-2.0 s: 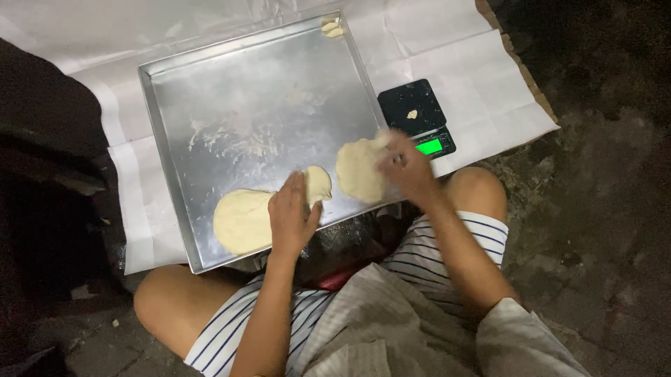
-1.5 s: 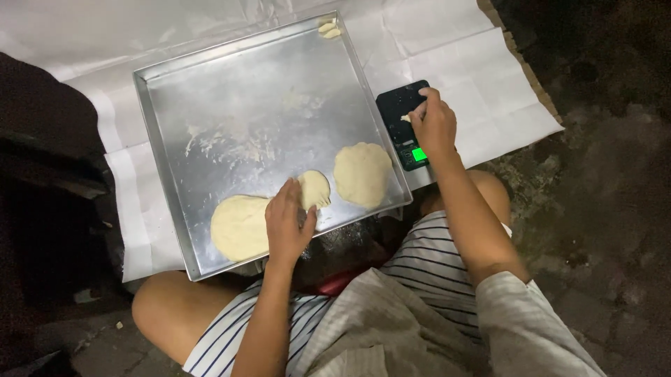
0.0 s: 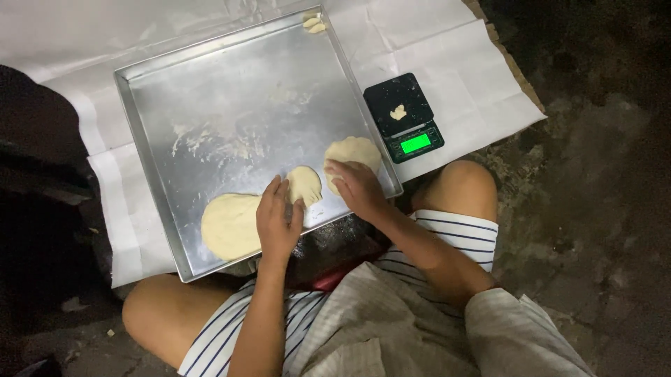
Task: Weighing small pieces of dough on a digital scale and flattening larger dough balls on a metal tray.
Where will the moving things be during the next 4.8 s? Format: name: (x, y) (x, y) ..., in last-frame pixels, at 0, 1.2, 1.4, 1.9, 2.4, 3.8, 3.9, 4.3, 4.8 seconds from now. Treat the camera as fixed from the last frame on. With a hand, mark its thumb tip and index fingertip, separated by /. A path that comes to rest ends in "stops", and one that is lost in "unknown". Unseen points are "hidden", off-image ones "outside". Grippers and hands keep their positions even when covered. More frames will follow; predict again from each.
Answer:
left hand: (299, 200)/(287, 181) (300, 208)/(304, 186) (300, 207)/(301, 184) (295, 199)/(293, 182) stops
right hand: (331, 179)/(325, 161) (315, 201)/(311, 184) (316, 195)/(313, 186) (353, 168)/(368, 143) (354, 164)/(367, 142) (352, 160)/(375, 117) (355, 160)/(374, 118) (334, 177)/(347, 137) (390, 118)/(409, 94)

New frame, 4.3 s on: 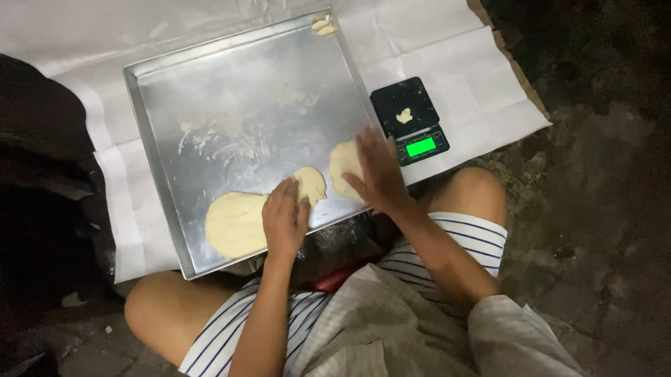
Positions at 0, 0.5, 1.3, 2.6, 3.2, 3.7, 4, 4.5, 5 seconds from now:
small dough piece: (404, 116) (404, 116) (413, 106) hidden hidden hidden hidden hidden hidden
left hand: (304, 196)/(297, 180) (305, 196)/(298, 181) (305, 196)/(299, 181) (326, 269)/(343, 221) (317, 289)/(327, 215) (339, 295)/(355, 229) (345, 293)/(359, 227) (305, 248)/(317, 195) (340, 267)/(354, 208)
right hand: (341, 178)/(355, 138) (397, 121)/(417, 98) (405, 113)/(408, 109) (348, 317)/(340, 228) (369, 305)/(365, 227) (389, 291)/(384, 216) (393, 275)/(388, 202) (383, 301)/(361, 221) (353, 262)/(382, 188)

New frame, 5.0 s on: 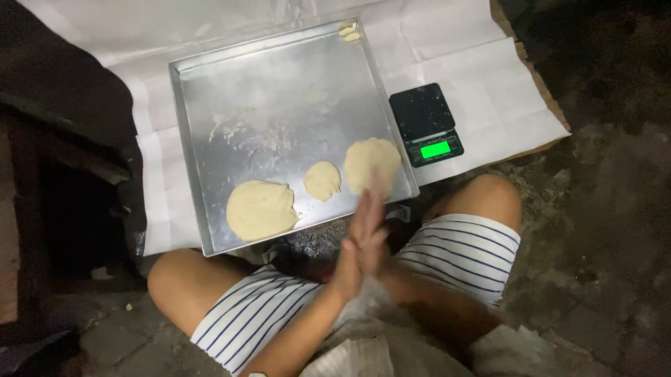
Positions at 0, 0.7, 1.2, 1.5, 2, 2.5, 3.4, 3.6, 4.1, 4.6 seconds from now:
small dough piece: hidden hidden hidden (368, 212) (374, 195) (323, 61) (327, 38) stops
left hand: (341, 239)/(359, 191) (355, 218)/(362, 179) (379, 220)/(367, 178) (361, 189)/(348, 153) (377, 199)/(373, 188) (319, 66)/(317, 62) (323, 41)/(321, 35) (325, 43)/(324, 36) (325, 76)/(318, 55) (299, 217)/(297, 213)
right hand: (354, 238)/(387, 172) (396, 225)/(394, 176) (405, 198)/(384, 167) (401, 200)/(361, 181) (421, 176)/(384, 157) (484, 136)/(495, 124) (445, 140)/(455, 121) (443, 143)/(451, 126) (433, 154)/(455, 134) (406, 181)/(413, 171)

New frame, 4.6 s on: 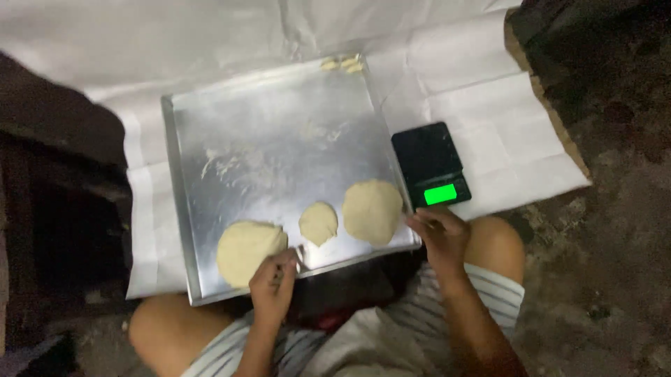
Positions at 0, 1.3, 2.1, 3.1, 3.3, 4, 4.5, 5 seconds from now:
small dough piece: hidden hidden hidden hidden hidden hidden (325, 235) (410, 181)
left hand: (295, 264)/(293, 259) (285, 265)/(280, 282) (317, 268)/(308, 265) (318, 268)/(311, 262) (320, 269)/(311, 263) (323, 272)/(309, 259) (327, 263)/(313, 232) (329, 263)/(304, 230)
right hand: (410, 226)/(419, 216) (346, 256)/(350, 265) (320, 232)/(316, 218) (317, 240)/(317, 230) (317, 237)/(323, 236) (316, 240)/(321, 241) (322, 240)/(324, 239) (410, 193)/(432, 153)

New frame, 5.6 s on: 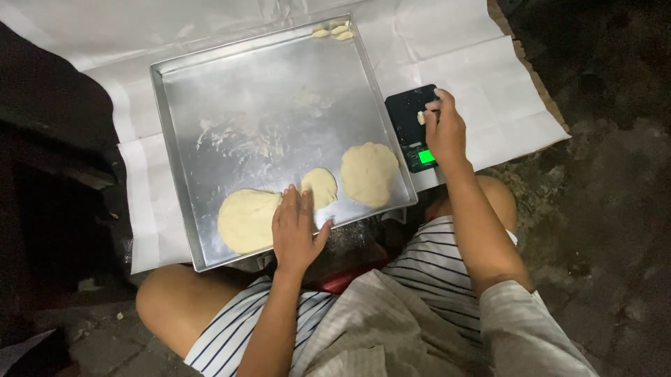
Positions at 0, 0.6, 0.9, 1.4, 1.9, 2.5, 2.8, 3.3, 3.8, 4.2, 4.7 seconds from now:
left hand: (331, 219)/(307, 188) (329, 217)/(306, 190) (324, 212)/(306, 190) (322, 210)/(311, 194) (315, 211)/(309, 194) (317, 213)/(311, 194) (319, 213)/(311, 194) (338, 215)/(317, 186) (338, 216)/(315, 186) (337, 214)/(312, 185) (336, 210)/(313, 183)
right hand: (429, 115)/(437, 92) (461, 114)/(468, 99) (386, 194)/(386, 191) (355, 208)/(353, 197) (343, 202)/(342, 191) (366, 199)/(365, 190) (352, 197)/(355, 194) (349, 193)/(351, 181) (350, 191)/(355, 194) (400, 149)/(399, 147) (421, 119)/(428, 112)

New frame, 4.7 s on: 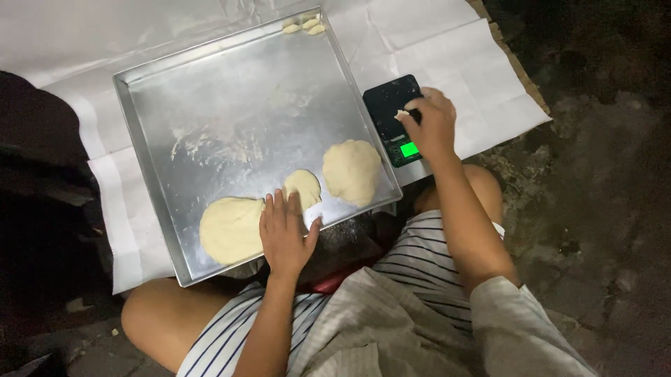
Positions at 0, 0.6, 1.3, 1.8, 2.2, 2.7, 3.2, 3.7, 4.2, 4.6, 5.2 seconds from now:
left hand: (320, 218)/(294, 192) (318, 217)/(293, 193) (304, 220)/(293, 192) (304, 225)/(297, 194) (304, 224)/(303, 197) (302, 220)/(294, 190) (302, 220)/(293, 191) (301, 220)/(292, 194) (303, 218)/(288, 195) (293, 217)/(280, 197) (277, 217)/(276, 199)
right hand: (401, 118)/(408, 110) (345, 201)/(337, 187) (320, 210)/(320, 195) (315, 197)/(314, 199) (330, 217)/(330, 212) (398, 112)/(406, 110) (409, 107)/(407, 110) (366, 166)/(376, 162) (319, 207)/(322, 205) (319, 210)/(326, 205) (302, 209)/(302, 206)

